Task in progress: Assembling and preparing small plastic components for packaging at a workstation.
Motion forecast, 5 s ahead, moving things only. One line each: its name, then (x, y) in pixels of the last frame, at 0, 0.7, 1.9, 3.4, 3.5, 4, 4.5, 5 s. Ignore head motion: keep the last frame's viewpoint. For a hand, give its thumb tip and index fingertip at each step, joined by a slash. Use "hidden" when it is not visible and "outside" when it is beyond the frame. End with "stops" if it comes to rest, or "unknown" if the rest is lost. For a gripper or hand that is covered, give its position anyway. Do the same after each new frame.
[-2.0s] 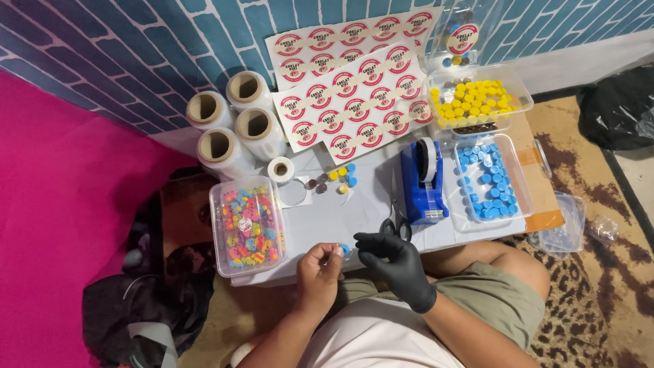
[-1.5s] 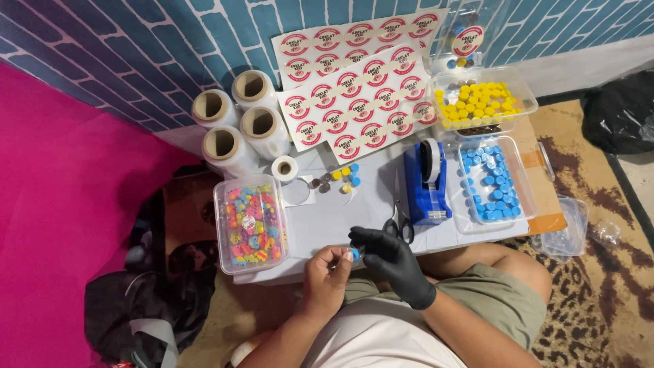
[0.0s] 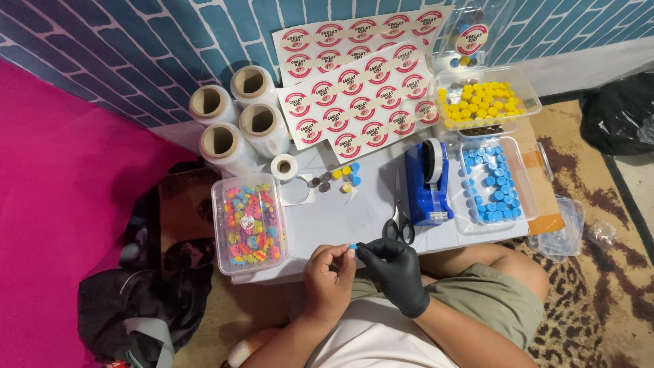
left hand: (350, 252)/(349, 251) (351, 241)/(349, 249) (359, 254)/(361, 256) (366, 271)/(367, 274) (366, 269)/(368, 272) (366, 263)/(369, 265) (363, 257)/(366, 259) (364, 255)/(362, 261)
right hand: (358, 249)/(360, 257) (369, 268)/(355, 233) (364, 255)/(362, 246) (369, 265)/(363, 263) (367, 263)/(361, 261) (369, 262)/(369, 254) (367, 270)/(366, 254) (369, 271)/(368, 251)

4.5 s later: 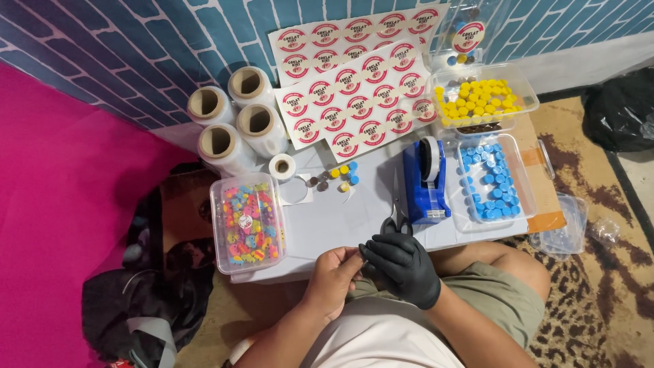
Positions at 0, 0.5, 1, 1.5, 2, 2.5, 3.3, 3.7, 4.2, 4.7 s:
small round blue piece: hidden hidden (370, 249) (369, 253) hidden hidden (369, 252) (370, 258) (365, 265) (370, 271)
left hand: (363, 253)/(366, 256) (364, 252)/(362, 258) (365, 253)/(369, 257) (365, 255)/(368, 259) (368, 257)/(372, 257) (362, 253)/(360, 261) (368, 255)/(371, 255) (367, 260)/(370, 257) (369, 266)/(372, 266) (371, 271)/(372, 273)
right hand: (367, 266)/(366, 250) (368, 267)/(368, 247) (385, 256)/(377, 232) (377, 249)/(367, 241) (373, 261)/(376, 254) (373, 268)/(372, 253) (380, 252)/(372, 236) (377, 261)/(369, 241) (373, 272)/(367, 263) (376, 275)/(373, 263)

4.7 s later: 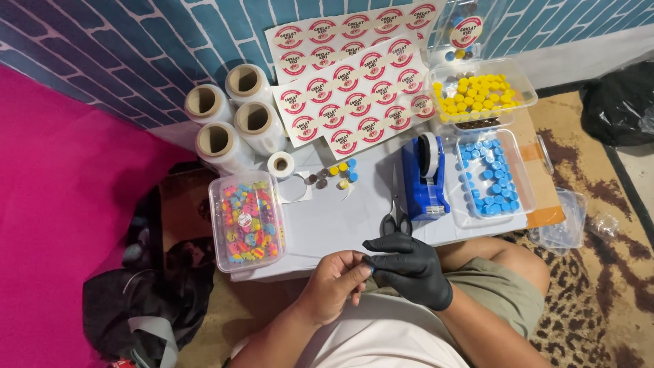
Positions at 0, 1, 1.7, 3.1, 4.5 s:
small round blue piece: (369, 268) (373, 263) (369, 256) (364, 253) (359, 251)
left hand: (370, 268)/(371, 270) (371, 263)/(372, 267) (367, 259)/(372, 256) (360, 255)/(363, 256) (357, 257)/(360, 257)
right hand: (375, 271)/(372, 260) (376, 259)/(367, 253) (370, 255)/(372, 271) (369, 261)/(364, 240) (375, 259)/(370, 228)

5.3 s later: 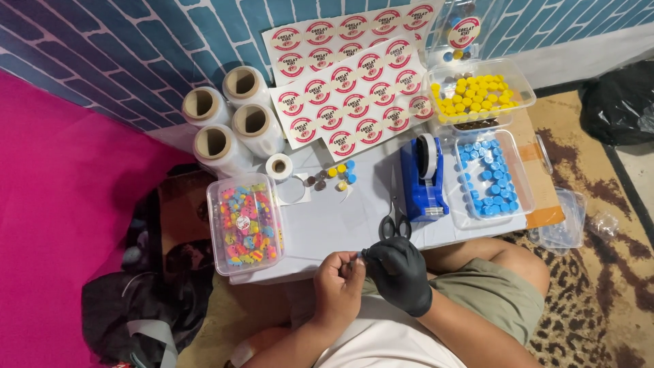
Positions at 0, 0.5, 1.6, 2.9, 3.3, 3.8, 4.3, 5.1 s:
left hand: (359, 261)/(360, 262) (362, 258)/(359, 268) (361, 255)/(364, 259) (365, 258)/(367, 261) (360, 259)/(365, 263) (366, 266)/(367, 268) (369, 270)/(358, 281) (362, 262)/(365, 267)
right hand: (368, 256)/(372, 254) (365, 257)/(369, 249) (378, 246)/(368, 234) (370, 259)/(372, 253) (370, 267)/(368, 256) (369, 273)/(368, 257) (371, 268)/(363, 256) (373, 269)/(371, 259)

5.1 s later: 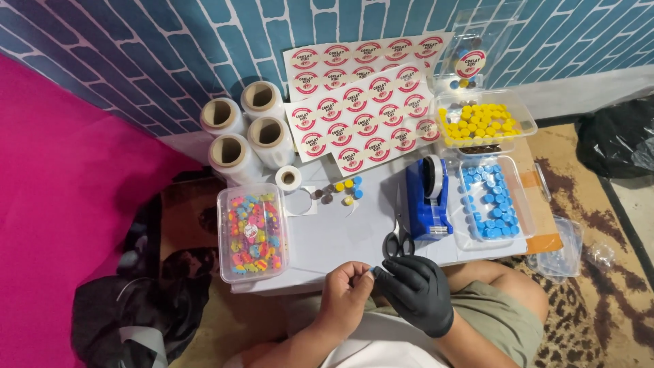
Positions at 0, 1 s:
left hand: (370, 275)/(373, 280) (366, 277)/(359, 296)
right hand: (382, 282)/(381, 273) (369, 286)/(369, 266)

